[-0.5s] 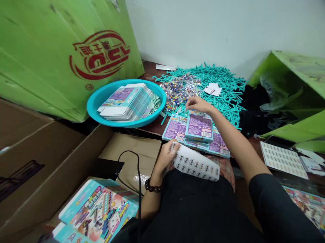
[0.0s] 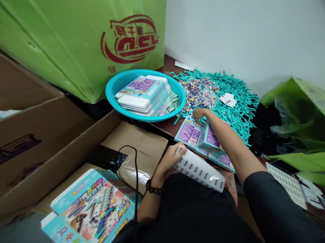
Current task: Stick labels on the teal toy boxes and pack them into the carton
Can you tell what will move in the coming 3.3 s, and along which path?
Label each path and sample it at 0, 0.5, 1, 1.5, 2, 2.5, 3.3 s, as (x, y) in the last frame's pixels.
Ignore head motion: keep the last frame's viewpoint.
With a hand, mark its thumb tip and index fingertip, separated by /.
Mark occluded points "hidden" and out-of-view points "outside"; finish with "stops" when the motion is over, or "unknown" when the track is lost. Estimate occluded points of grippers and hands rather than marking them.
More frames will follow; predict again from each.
white sticker label sheet: (199, 169) (199, 170) (210, 177) (227, 190) (244, 183) (209, 158) (190, 157)
stack of teal toy boxes: (211, 137) (211, 137) (211, 137) (242, 145) (248, 151) stops
left hand: (186, 148)/(184, 153) (185, 148)/(183, 153) (200, 148)/(197, 151) (233, 162)/(226, 163) (233, 156)/(230, 159) (200, 136)/(194, 145) (176, 140)/(174, 146)
right hand: (197, 121)/(194, 120) (192, 121)/(193, 119) (236, 133)/(231, 131) (253, 153)/(246, 150) (244, 164)/(242, 156) (223, 136)/(223, 137) (212, 129)/(212, 127)

